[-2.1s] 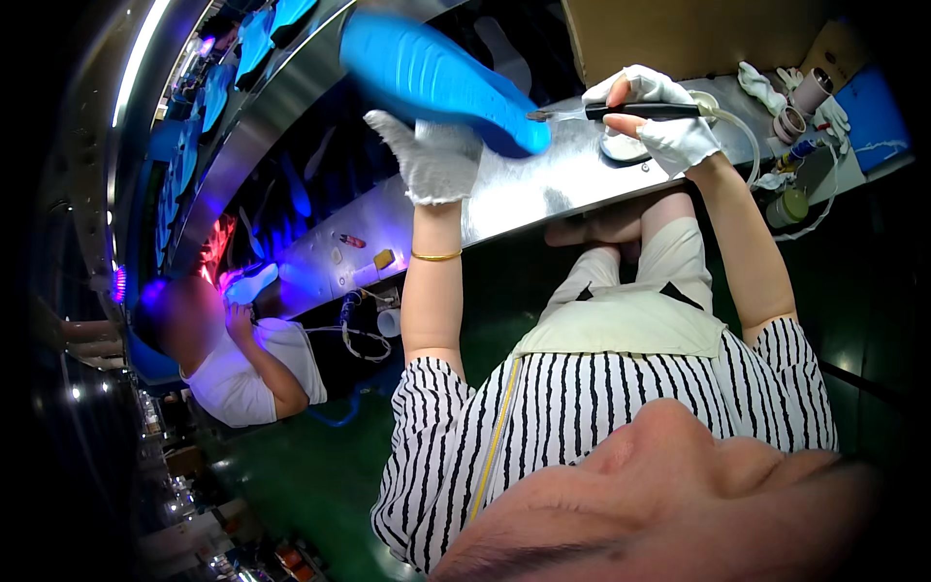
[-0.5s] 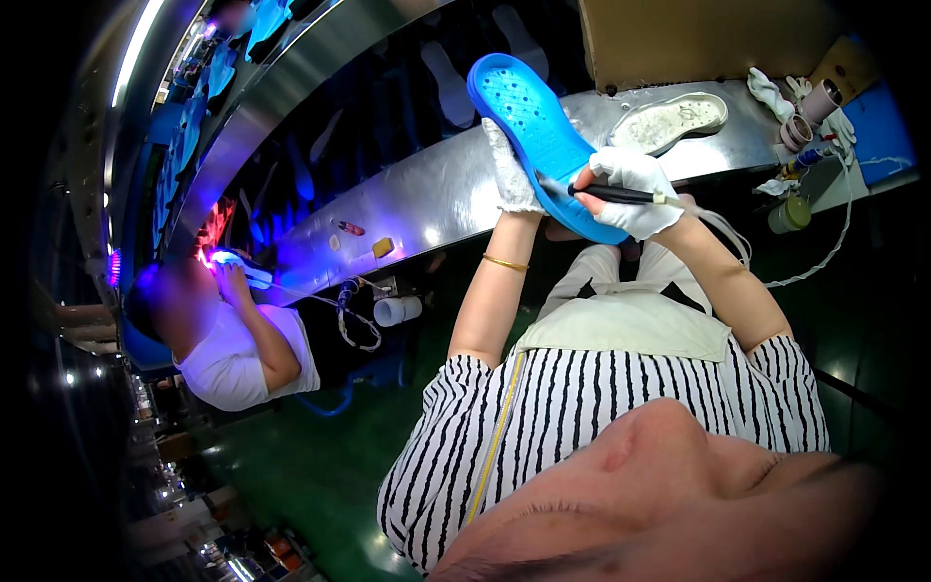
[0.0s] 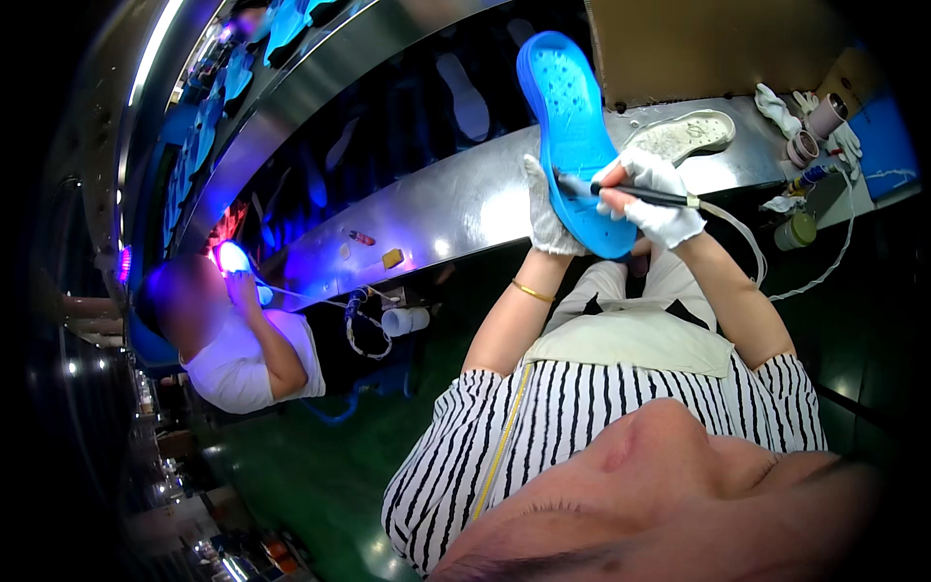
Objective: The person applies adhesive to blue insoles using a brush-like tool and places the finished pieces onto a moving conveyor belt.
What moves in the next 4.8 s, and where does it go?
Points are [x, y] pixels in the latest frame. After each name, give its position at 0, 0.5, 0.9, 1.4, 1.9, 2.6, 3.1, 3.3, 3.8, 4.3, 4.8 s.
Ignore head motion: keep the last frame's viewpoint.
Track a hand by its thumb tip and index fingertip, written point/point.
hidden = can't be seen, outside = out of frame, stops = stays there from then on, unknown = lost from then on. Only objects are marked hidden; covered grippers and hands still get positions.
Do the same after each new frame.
black glue brush with feed tube: [623, 191] [615, 180] [620, 175] [631, 209] [612, 176] [632, 163] [678, 145] [639, 169] [606, 206] [629, 167] [618, 153]
blue shoe sole: [576, 143] [534, 104] [512, 94] [518, 68] [590, 71] [629, 118] [604, 131] [565, 103] [571, 125] [583, 140] [556, 143]
left hand: [520, 161]/[578, 136] [480, 141]/[540, 91] [459, 133]/[524, 71] [451, 97]/[528, 45] [515, 57]/[576, 59] [578, 78]/[601, 98] [552, 85]/[590, 106] [501, 102]/[567, 88] [510, 139]/[566, 114] [519, 143]/[577, 125] [488, 147]/[555, 120]
right hand: [609, 202]/[607, 187] [593, 195]/[592, 183] [603, 192]/[600, 182] [616, 217]/[619, 209] [613, 196]/[610, 186] [627, 188]/[624, 174] [672, 165]/[664, 155] [616, 180]/[623, 173] [583, 206]/[594, 202] [620, 174]/[621, 165] [597, 163]/[595, 144]

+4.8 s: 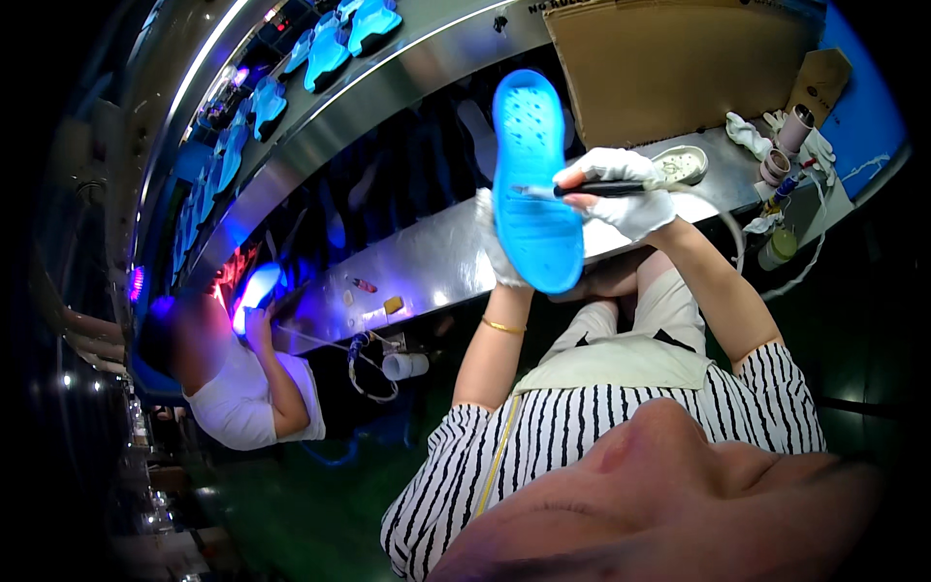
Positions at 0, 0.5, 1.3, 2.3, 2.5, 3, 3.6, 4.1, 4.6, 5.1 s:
black glue brush with feed tube: [589, 189] [572, 262] [683, 169] [662, 189] [669, 186] [669, 202] [591, 178] [586, 233] [588, 279] [617, 248]
blue shoe sole: [532, 182] [539, 199] outside outside outside outside hidden hidden hidden hidden
blue shoe sole: hidden hidden [365, 19] [380, 12] [341, 41] [529, 296] [579, 254] [563, 253] [552, 256] [549, 227]
left hand: [478, 193]/[536, 168] [513, 211]/[541, 190] [453, 10]/outside [415, 24]/[403, 24] [326, 41]/[323, 43] [430, 174]/[476, 204] [498, 225]/[552, 190] [488, 222]/[544, 194] [478, 217]/[532, 196] [505, 226]/[551, 207]
right hand: [572, 200]/[569, 183] [588, 262]/[574, 247] [688, 174]/[684, 160] [645, 193]/[645, 179] [649, 192]/[652, 174] [651, 206]/[658, 190] [571, 181]/[579, 167] [568, 238]/[569, 217] [581, 287]/[581, 275] [602, 256]/[600, 249]

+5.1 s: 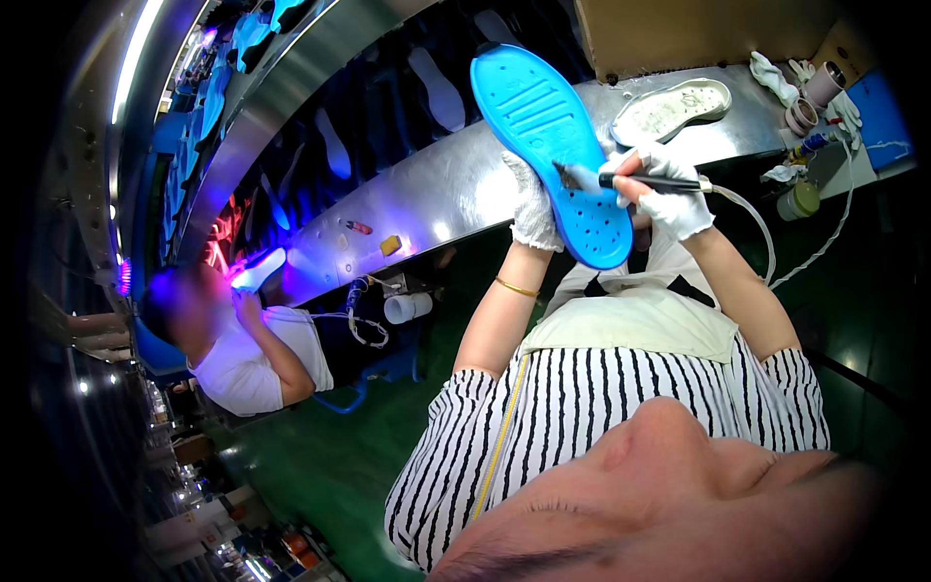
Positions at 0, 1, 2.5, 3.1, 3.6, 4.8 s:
black glue brush with feed tube: [633, 180] [622, 147] [639, 104] [609, 155] [599, 172] [620, 172]
blue shoe sole: [554, 153] [456, 77] [471, 77] [580, 181] [553, 154] [523, 107]
left hand: [505, 152]/[556, 131] [408, 141]/[504, 43] [420, 105]/[461, 64] [522, 143]/[566, 130] [488, 132]/[529, 108] [472, 138]/[517, 84]
right hand: [616, 188]/[614, 180] [614, 159]/[618, 149] [630, 124]/[631, 109] [589, 150]/[592, 137] [587, 186]/[582, 161] [597, 174]/[599, 166]

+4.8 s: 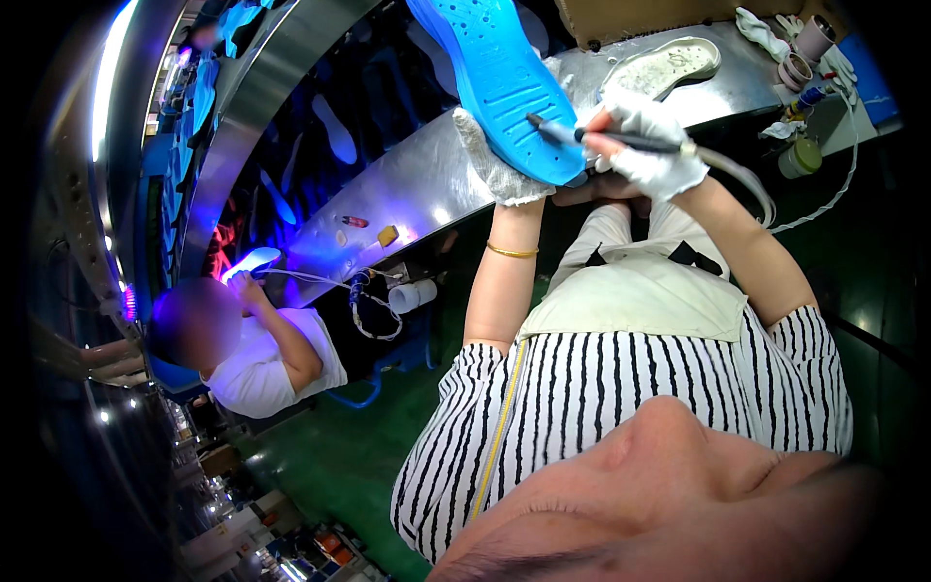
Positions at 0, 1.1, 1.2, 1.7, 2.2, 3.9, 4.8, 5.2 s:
black glue brush with feed tube: [611, 137] [591, 142] [586, 150] [605, 134] [652, 100] [690, 69] [668, 92] [665, 99]
blue shoe sole: [502, 80] [519, 64] [525, 67] [591, 81] [575, 85] hidden hidden hidden
blue shoe sole: hidden hidden hidden hidden hidden outside outside [462, 230]
left hand: [453, 117]/[495, 57] [440, 66]/[500, 41] [458, 56]/[512, 46] [534, 51]/[568, 69] [508, 59]/[558, 69] outside [201, 55]/[184, 40] [321, 111]/[376, 115]
right hand: [586, 141]/[588, 132] [588, 159]/[585, 147] [582, 164]/[575, 155] [602, 154]/[597, 149] [635, 128]/[624, 120] [673, 80]/[679, 64] [646, 99]/[651, 83] [643, 103]/[648, 81]

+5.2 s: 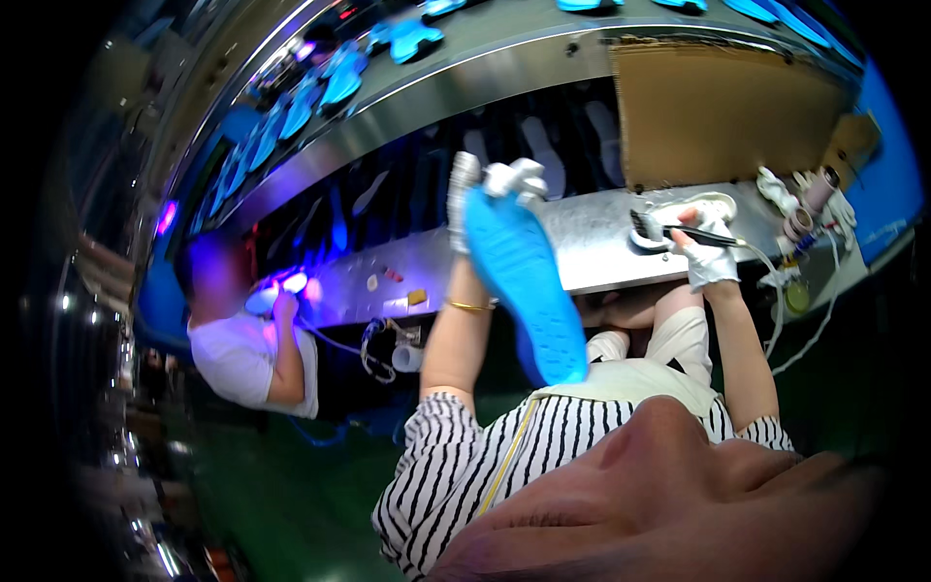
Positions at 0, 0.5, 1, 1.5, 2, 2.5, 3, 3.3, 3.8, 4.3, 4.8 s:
black glue brush with feed tube: [688, 233] [623, 201] [610, 241] [637, 284] [621, 286] [631, 266] [634, 268] [628, 264] [640, 237] [659, 211] [636, 224]
blue shoe sole: [527, 284] [577, 274] [589, 267] [587, 271] [552, 227] [518, 183] [584, 184] [601, 198] [585, 202] [516, 177] [606, 265]
left hand: [458, 157]/[501, 178] [507, 225]/[574, 203] [528, 219]/[578, 208] [532, 240]/[586, 237] [526, 231]/[574, 216] [472, 223]/[552, 162] [525, 196]/[602, 175] [586, 164]/[608, 178] [584, 159]/[597, 176] [482, 172]/[536, 166] [576, 228]/[608, 223]
right hand: [672, 234]/[679, 218] [604, 203]/[613, 192] [598, 245]/[600, 227] [619, 293]/[623, 284] [610, 292]/[610, 278] [618, 274]/[620, 265] [626, 285]/[620, 276] [620, 281]/[615, 271] [625, 257]/[621, 248] [648, 224]/[652, 214] [619, 227]/[626, 217]

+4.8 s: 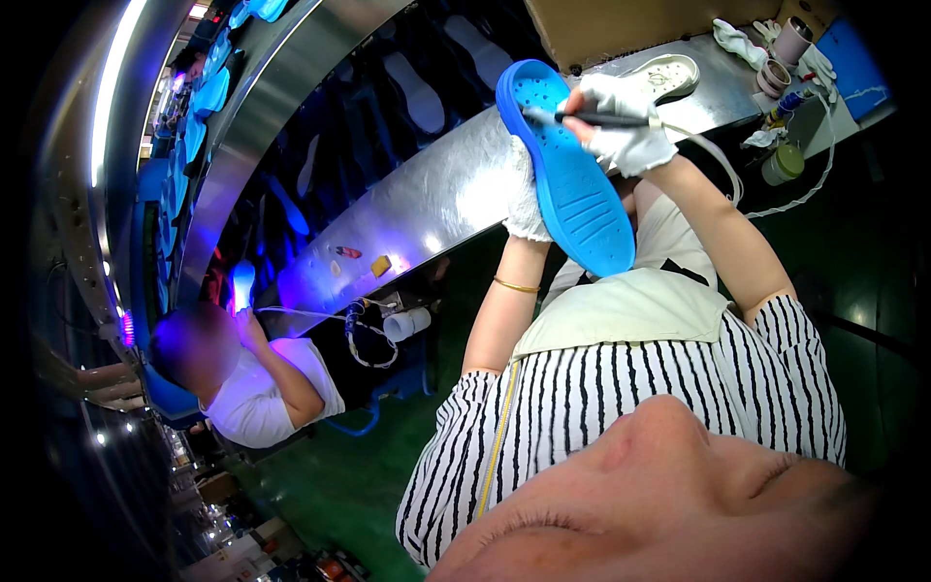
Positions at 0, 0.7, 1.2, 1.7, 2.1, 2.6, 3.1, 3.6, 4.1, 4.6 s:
black glue brush with feed tube: [589, 118] [579, 187] [601, 137] [603, 151] [584, 170] [593, 188] [591, 184] [610, 147] [622, 131] [594, 185]
blue shoe sole: [567, 172] [513, 139] [514, 133] [494, 100] [476, 93] [480, 86] [493, 80] [565, 87] [584, 103] [520, 89]
left hand: [518, 139]/[554, 120] [450, 130]/[494, 99] [435, 147]/[495, 94] [441, 138]/[485, 87] [425, 135]/[472, 69] [420, 113]/[482, 61] [418, 96]/[482, 52] [499, 69]/[535, 79] [534, 76]/[558, 93] [463, 105]/[521, 80]
right hand: [568, 126]/[573, 113] [573, 201]/[569, 186] [580, 149]/[579, 139] [575, 160]/[577, 151] [574, 184]/[572, 172] [581, 206]/[578, 193] [581, 209]/[576, 196] [598, 180]/[592, 170] [617, 159]/[612, 150] [561, 205]/[569, 199]

